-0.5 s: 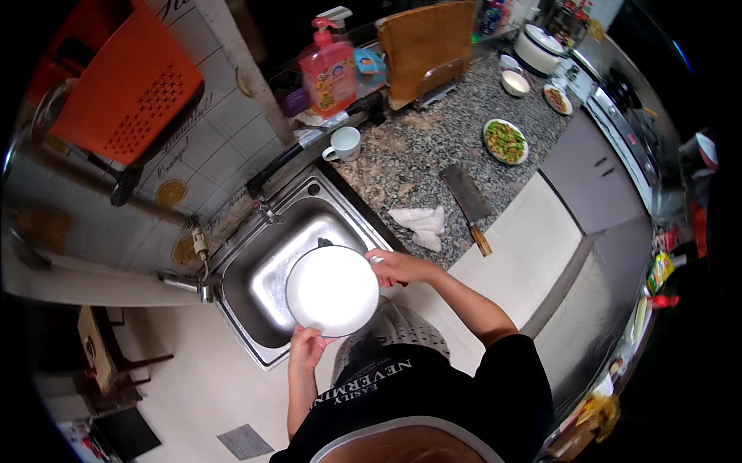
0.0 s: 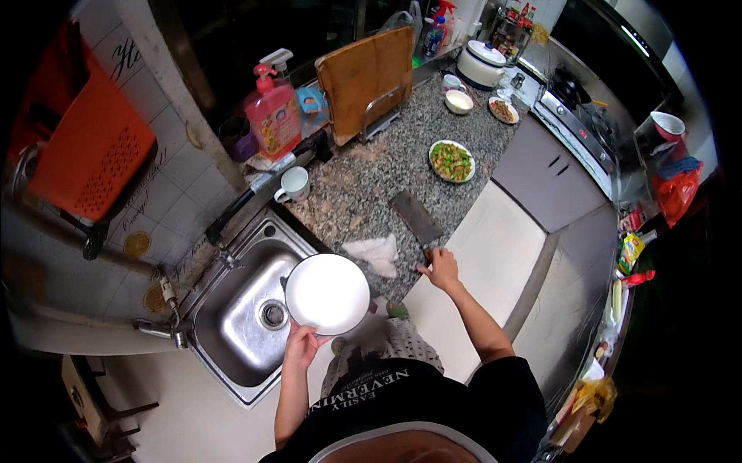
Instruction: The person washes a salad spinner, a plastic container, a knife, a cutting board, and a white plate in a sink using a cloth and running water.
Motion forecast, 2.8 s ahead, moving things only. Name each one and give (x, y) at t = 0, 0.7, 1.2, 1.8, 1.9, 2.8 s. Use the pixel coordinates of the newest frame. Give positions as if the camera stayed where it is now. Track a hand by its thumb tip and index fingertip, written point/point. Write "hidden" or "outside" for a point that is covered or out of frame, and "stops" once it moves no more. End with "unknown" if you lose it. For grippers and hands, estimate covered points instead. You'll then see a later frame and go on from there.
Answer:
white plate with dark rim: (327, 294) (381, 247) (399, 252) (443, 234) (445, 234) (429, 224)
cleaver with wooden handle: (419, 222) (436, 149) (396, 79) (383, 108) (382, 109) (378, 113)
left hand: (314, 331)/(303, 304) (385, 285)/(363, 267) (415, 289)/(383, 277) (475, 254)/(446, 257) (479, 254)/(450, 256) (458, 244)/(441, 243)
right hand: (417, 270)/(431, 257) (472, 177)/(471, 164) (423, 67)/(417, 57) (398, 90)/(391, 83) (398, 92)/(392, 85) (464, 116)/(466, 119)

